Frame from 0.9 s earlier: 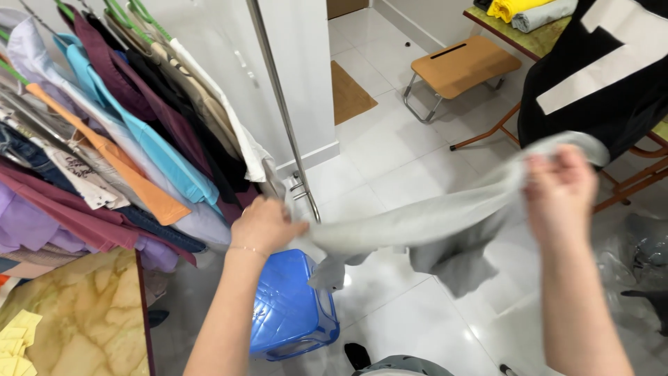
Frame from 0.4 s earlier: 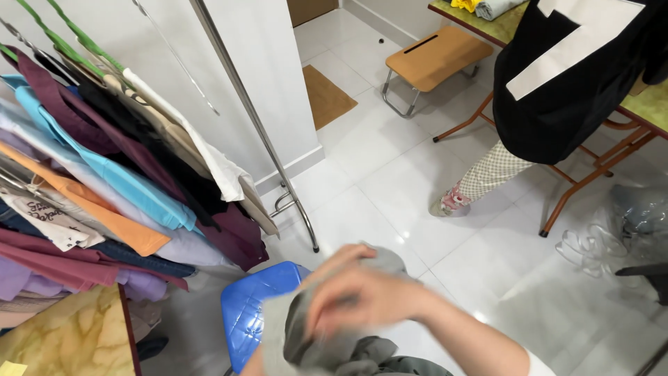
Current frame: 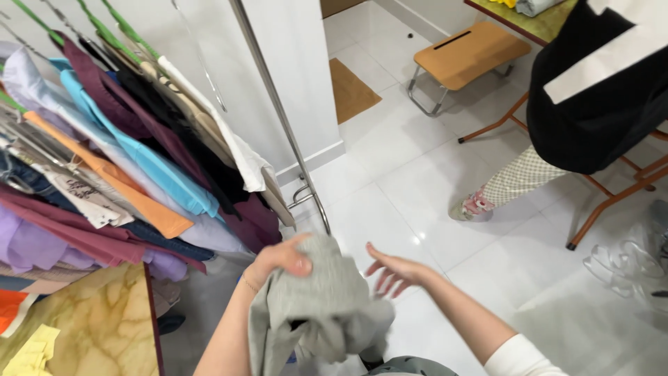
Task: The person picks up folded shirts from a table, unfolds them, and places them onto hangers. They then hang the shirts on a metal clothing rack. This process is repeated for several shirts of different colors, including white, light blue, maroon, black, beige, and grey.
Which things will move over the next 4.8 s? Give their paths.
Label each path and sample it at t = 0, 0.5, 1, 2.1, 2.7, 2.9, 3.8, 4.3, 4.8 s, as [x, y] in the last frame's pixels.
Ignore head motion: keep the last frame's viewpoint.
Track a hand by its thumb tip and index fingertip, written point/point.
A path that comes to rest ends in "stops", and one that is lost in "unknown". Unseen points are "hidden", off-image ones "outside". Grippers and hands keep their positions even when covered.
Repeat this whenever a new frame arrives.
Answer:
grey shirt: [318, 303] [340, 290] [371, 264] [325, 311] [340, 290] [303, 310] [305, 266] [216, 208] [215, 204]
white wire hanger: [202, 57] [202, 57] [202, 57] [202, 57] [202, 57] [202, 57] [202, 57] [202, 57] [194, 14]
left hand: [301, 269]/[322, 247] [309, 325]/[305, 345] [294, 203]/[336, 209] [343, 268]/[347, 258] [264, 235]/[272, 229] [261, 233]/[273, 218] [187, 218]/[194, 226] [139, 148]/[147, 155] [160, 176]/[170, 178]
right hand: [367, 239]/[371, 269] [368, 190]/[367, 201] [301, 318]/[321, 320] [356, 257]/[319, 239] [343, 206]/[339, 217] [299, 263]/[299, 253] [340, 209]/[340, 206] [240, 75]/[257, 38] [238, 54]/[232, 57]

